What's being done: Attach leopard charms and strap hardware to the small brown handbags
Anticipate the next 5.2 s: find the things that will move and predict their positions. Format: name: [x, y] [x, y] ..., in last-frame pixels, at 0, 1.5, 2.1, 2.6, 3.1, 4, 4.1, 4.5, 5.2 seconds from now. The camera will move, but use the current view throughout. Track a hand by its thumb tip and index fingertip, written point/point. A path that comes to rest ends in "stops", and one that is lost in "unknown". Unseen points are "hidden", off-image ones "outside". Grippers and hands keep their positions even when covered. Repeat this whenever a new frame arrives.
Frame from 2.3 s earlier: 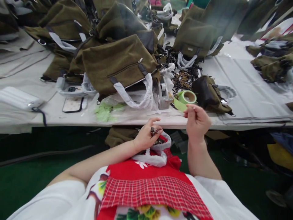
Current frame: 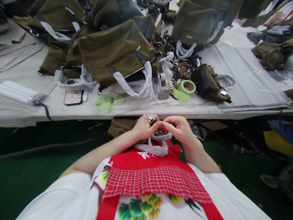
small brown handbag with white-wrapped handles: [130, 128] [130, 128] [137, 130] [138, 127] [139, 126] [133, 128] [132, 132] [126, 132] [127, 132]
short dark leather strap with metal clasp: [151, 121] [153, 129] [166, 121] [147, 120] [117, 138] [123, 135] hidden hidden hidden
left hand: [163, 122]/[158, 127] [153, 114]/[159, 107] [139, 126]/[139, 127] [125, 117]/[124, 120] [123, 118]/[122, 121] [117, 125]/[116, 122] [119, 129]/[119, 127] [114, 129]/[113, 131] [118, 134]/[122, 132]
right hand: [163, 124]/[161, 130] [156, 126]/[152, 122] [189, 110]/[180, 116] [197, 102]/[180, 118] [149, 121]/[140, 134] [126, 137]/[125, 141] [126, 137]/[125, 140] [124, 138]/[122, 142] [123, 139]/[121, 141]

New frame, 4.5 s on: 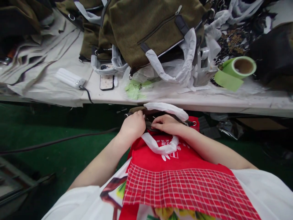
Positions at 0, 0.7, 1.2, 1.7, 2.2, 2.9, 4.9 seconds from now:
left hand: [144, 116]/[142, 118] [149, 122]/[152, 120] [150, 125]/[155, 116] [148, 125]/[151, 118] [153, 122]/[152, 131] [158, 115]/[152, 127] [142, 130]/[147, 137]
right hand: [153, 126]/[151, 130] [153, 127]/[150, 129] [153, 123]/[155, 129] [153, 125]/[150, 126] [156, 125]/[155, 130] [156, 121]/[163, 130] [148, 127]/[156, 135]

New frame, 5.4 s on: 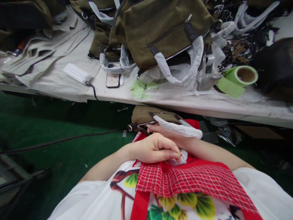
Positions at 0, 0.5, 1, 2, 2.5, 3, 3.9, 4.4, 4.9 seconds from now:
short dark leather strap with metal clasp: hidden hidden hidden hidden hidden hidden [156, 118] [162, 122] [163, 124]
left hand: [182, 157]/[179, 167] [174, 170]/[169, 168] [152, 125]/[152, 124] [154, 119]/[156, 119] [151, 118]/[154, 117] [151, 120]/[155, 117] [144, 115]/[147, 115] [162, 121]/[163, 121] [160, 122]/[160, 125]

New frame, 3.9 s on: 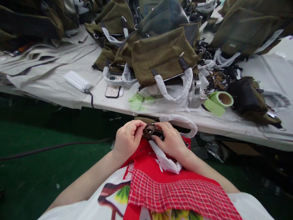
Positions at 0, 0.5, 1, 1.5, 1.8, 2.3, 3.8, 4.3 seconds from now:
small brown handbag with white-wrapped handles: [155, 129] [156, 130] [155, 131] [154, 133] [154, 133] [158, 134] [160, 134] [161, 138]
short dark leather strap with metal clasp: [152, 130] [158, 135] [159, 137] hidden hidden hidden hidden hidden
left hand: [143, 127]/[145, 128] [158, 134]/[159, 134] [157, 134]/[157, 138] [156, 138]/[157, 140] [157, 139]/[158, 142] [150, 127]/[152, 121] [151, 130]/[149, 130] [152, 131]/[152, 129]
right hand: [155, 136]/[153, 127] [161, 130]/[157, 132] [161, 136]/[156, 129] [160, 141]/[156, 125] [160, 142]/[155, 126] [159, 141]/[153, 132] [167, 136]/[164, 133] [163, 138]/[157, 138]

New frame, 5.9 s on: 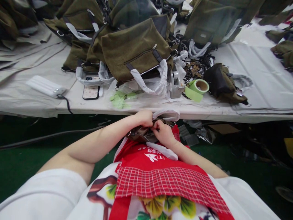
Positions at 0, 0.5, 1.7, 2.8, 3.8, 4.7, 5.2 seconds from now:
small brown handbag with white-wrapped handles: [147, 132] [146, 129] [135, 122] stops
leopard charm with metal ring and chain: hidden hidden hidden [190, 82] [169, 116] [158, 124] [160, 130]
left hand: [152, 126]/[149, 123] [150, 118]/[148, 116] [136, 113]/[133, 113] unknown
right hand: [154, 128]/[155, 128] [152, 125]/[157, 126] [165, 130]/[158, 122] [189, 82]/[187, 82] [171, 104]/[165, 103] [162, 125]/[155, 115] [158, 122]/[156, 123]

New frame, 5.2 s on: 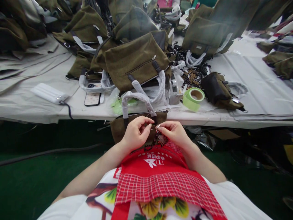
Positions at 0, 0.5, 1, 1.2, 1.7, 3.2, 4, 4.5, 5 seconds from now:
leopard charm with metal ring and chain: [159, 137] [155, 127] [154, 129] [155, 131] [157, 129] [160, 132] [160, 135] [160, 136] [162, 137]
left hand: [151, 126]/[154, 124] [156, 124]/[153, 126] [157, 125]/[153, 129] [155, 124]/[154, 129] [153, 128]/[152, 130] [159, 132]/[159, 128] [155, 127]/[157, 125] [156, 127]/[156, 130] [152, 117]/[150, 118]
right hand: [157, 129]/[155, 129] [158, 132]/[157, 127] [160, 129]/[155, 126] [159, 130]/[157, 130] [163, 128]/[160, 129] [166, 128]/[162, 128] [159, 128]/[157, 134] [161, 127]/[159, 132] [161, 127]/[162, 133]

